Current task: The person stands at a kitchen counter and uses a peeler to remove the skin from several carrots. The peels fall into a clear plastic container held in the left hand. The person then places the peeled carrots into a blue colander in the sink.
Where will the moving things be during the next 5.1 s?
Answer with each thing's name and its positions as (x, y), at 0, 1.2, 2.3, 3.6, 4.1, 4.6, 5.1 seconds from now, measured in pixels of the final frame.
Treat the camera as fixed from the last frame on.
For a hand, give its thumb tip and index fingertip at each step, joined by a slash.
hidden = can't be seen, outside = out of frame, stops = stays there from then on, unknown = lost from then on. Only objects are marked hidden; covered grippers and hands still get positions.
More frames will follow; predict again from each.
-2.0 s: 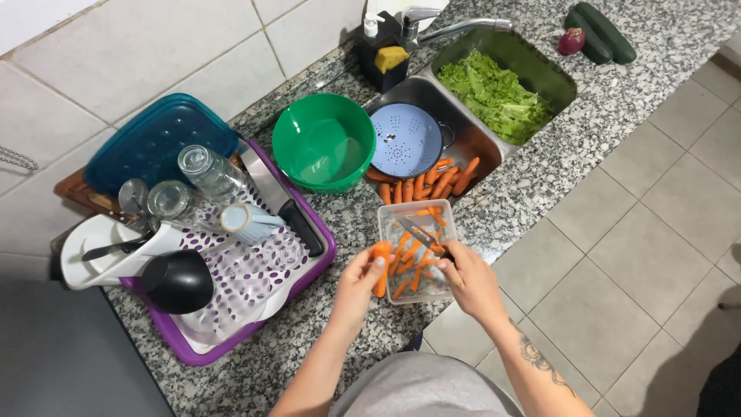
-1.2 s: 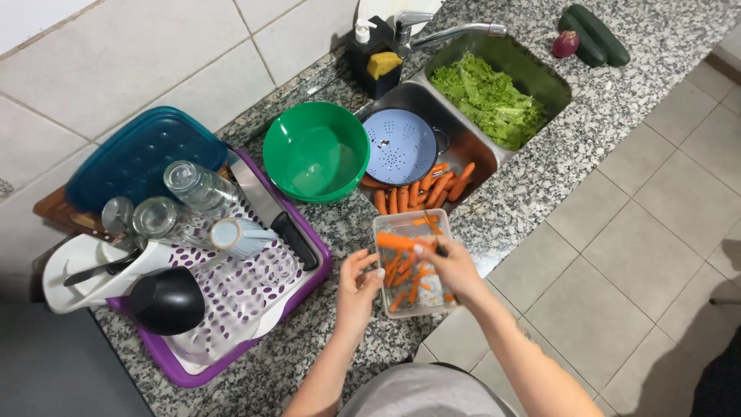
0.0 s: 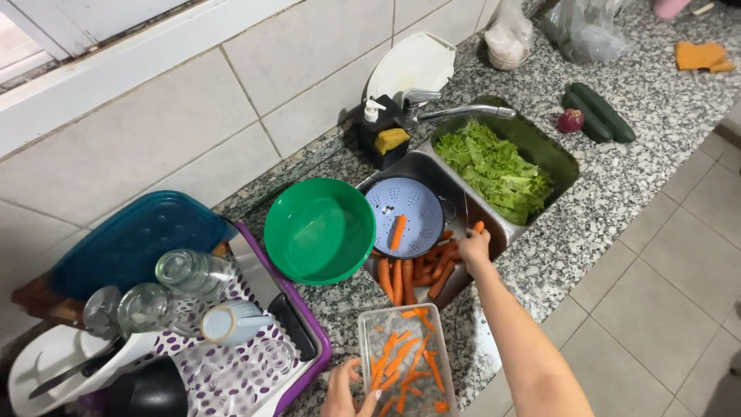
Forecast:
black-handled knife: (468, 222) outside (435, 377) (448, 361) (416, 416) (420, 383) outside
long thick carrot: (476, 232) (399, 415) (379, 412) (378, 406) (387, 403) (379, 410) (375, 398)
left hand: (375, 386)/(362, 361) outside outside outside/(380, 416) outside/(382, 411) outside/(378, 416) outside
right hand: (459, 235)/(477, 231) outside (462, 407)/(444, 377) (470, 392)/(453, 360) outside/(416, 414) (443, 403)/(423, 376) outside

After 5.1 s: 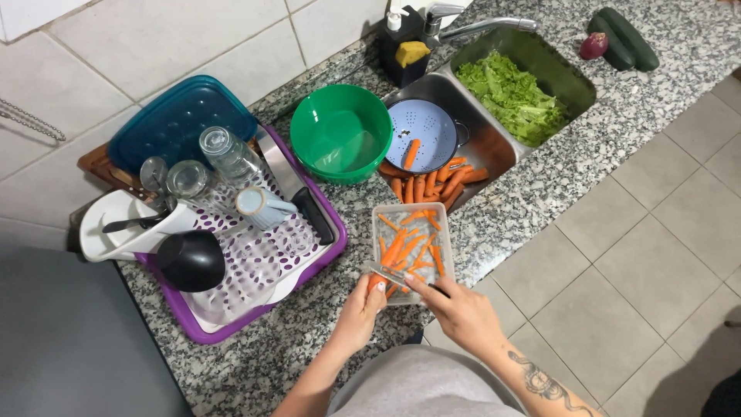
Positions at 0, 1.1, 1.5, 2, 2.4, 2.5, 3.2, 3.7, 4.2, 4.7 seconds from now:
black-handled knife: (406, 283) (445, 255) (410, 290) (452, 242) (419, 280) (410, 291) (450, 246) (427, 268) (413, 282) (436, 251)
left hand: (379, 287)/(388, 281) (382, 288)/(387, 277) (383, 285)/(395, 279) (373, 291)/(390, 284) (390, 294)/(391, 279) (386, 289)/(390, 285) (376, 291)/(381, 294) (379, 288)/(388, 291) (377, 283)/(397, 290) (376, 290)/(386, 288)
right hand: (429, 299)/(411, 277) (457, 275)/(447, 248) (430, 308)/(414, 282) (467, 265)/(457, 240) (438, 302)/(423, 277) (432, 311)/(416, 287) (467, 271)/(456, 245) (443, 286)/(432, 263) (433, 304)/(418, 280) (454, 278)/(441, 250)

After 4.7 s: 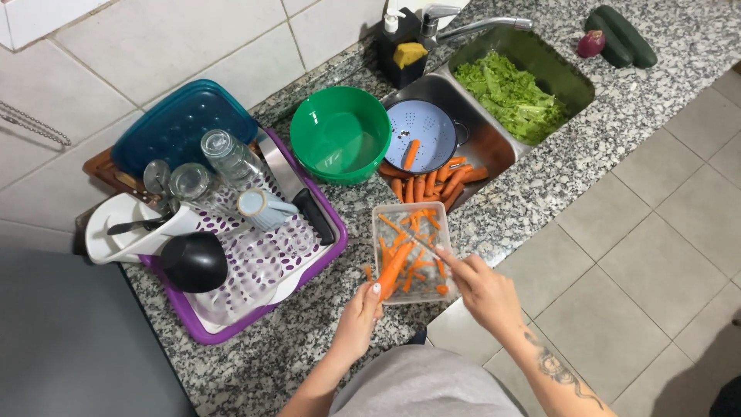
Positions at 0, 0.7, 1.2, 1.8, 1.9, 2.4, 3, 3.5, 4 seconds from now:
black-handled knife: (437, 250) (429, 262) (452, 253) (433, 265) (427, 267) (424, 280) (433, 265) (412, 276) (408, 285)
long thick carrot: (391, 271) (389, 279) (396, 280) (405, 288) (400, 285) (390, 275) (404, 271) (393, 264) (395, 269)
left hand: (377, 289)/(387, 288) (373, 294)/(394, 300) (377, 298)/(397, 303) (385, 303)/(389, 285) (382, 301)/(383, 284) (383, 289)/(377, 270) (396, 270)/(402, 269) (384, 279)/(395, 286) (383, 287)/(395, 294)
right hand: (454, 277)/(442, 250) (446, 282)/(432, 255) (460, 265)/(450, 246) (434, 274)/(434, 286) (428, 270)/(430, 287) (417, 262)/(424, 288) (410, 267)/(409, 261) (429, 301)/(415, 275) (425, 302)/(420, 286)

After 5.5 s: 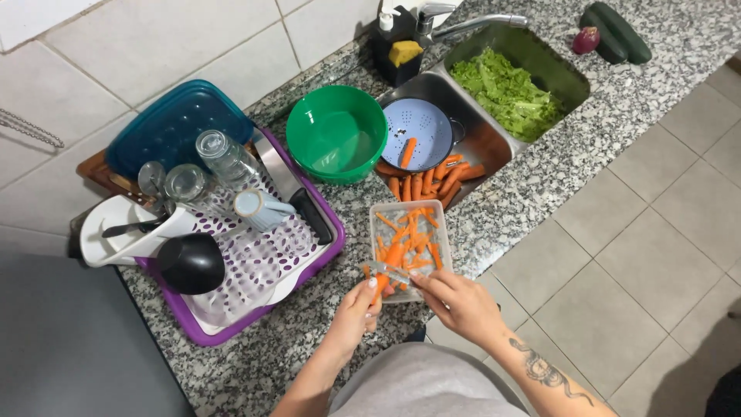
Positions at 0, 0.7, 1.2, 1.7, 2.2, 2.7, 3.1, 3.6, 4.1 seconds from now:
black-handled knife: (411, 278) (426, 256) (450, 247) (424, 265) (410, 279) (408, 281) (445, 254) (422, 269) (416, 275)
long thick carrot: (387, 269) (398, 282) (396, 272) (392, 275) (392, 268) (394, 270) (393, 277) (392, 273) (392, 267)
left hand: (373, 282)/(394, 295) (392, 295)/(398, 301) (383, 294)/(388, 280) (384, 292)/(384, 276) (381, 286)/(393, 283) (382, 289)/(394, 291) (381, 295)/(391, 297) (381, 291)/(396, 292) (380, 287)/(400, 295)
right hand: (424, 293)/(416, 278) (413, 263)/(411, 264) (455, 263)/(447, 243) (442, 279)/(431, 261) (429, 300)/(421, 279) (425, 297)/(419, 276) (455, 267)/(446, 251) (439, 286)/(429, 266) (431, 292)/(424, 272)

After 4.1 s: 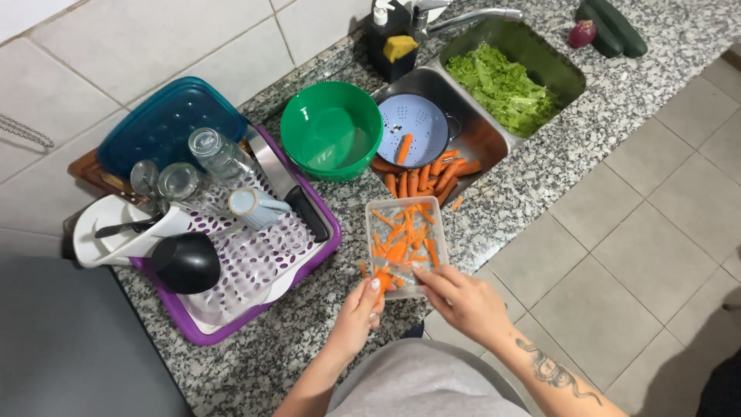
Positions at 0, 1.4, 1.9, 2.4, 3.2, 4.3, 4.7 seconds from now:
black-handled knife: (412, 272) (429, 254) (435, 251) (435, 242) (411, 273) (420, 257) (413, 268)
right hand: (428, 289)/(421, 269) (441, 272)/(429, 243) (452, 268)/(439, 242) (453, 264)/(441, 239) (430, 292)/(415, 268) (426, 266)/(416, 242) (434, 276)/(417, 258)

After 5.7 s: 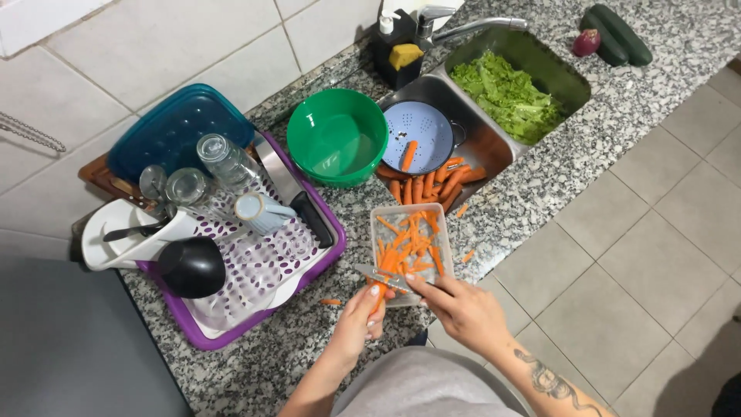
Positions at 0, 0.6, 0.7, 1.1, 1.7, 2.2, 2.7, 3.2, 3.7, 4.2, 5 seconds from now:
black-handled knife: (401, 284) (423, 269) (437, 243) (437, 249) (445, 238) (421, 268) (415, 260) (421, 272) (479, 247) (449, 248) (410, 276)
long thick carrot: (383, 279) (387, 283) (387, 281) (388, 281) (388, 273) (405, 291) (399, 282) (388, 268) (344, 297) (343, 279) (398, 288)
left hand: (376, 286)/(394, 297) (380, 289)/(398, 302) (378, 290)/(396, 303) (379, 289)/(399, 302) (380, 295)/(394, 290) (392, 304)/(402, 287) (386, 295)/(388, 279) (375, 289)/(374, 278) (340, 313)/(333, 296) (349, 295)/(338, 288) (406, 300)/(397, 281)
right hand: (429, 295)/(413, 273) (445, 274)/(428, 253) (454, 263)/(441, 240) (454, 266)/(441, 243) (460, 255)/(447, 238) (418, 296)/(434, 283) (418, 270)/(421, 282) (422, 246)/(419, 284) (470, 257)/(487, 261) (442, 256)/(442, 239) (400, 295)/(406, 281)

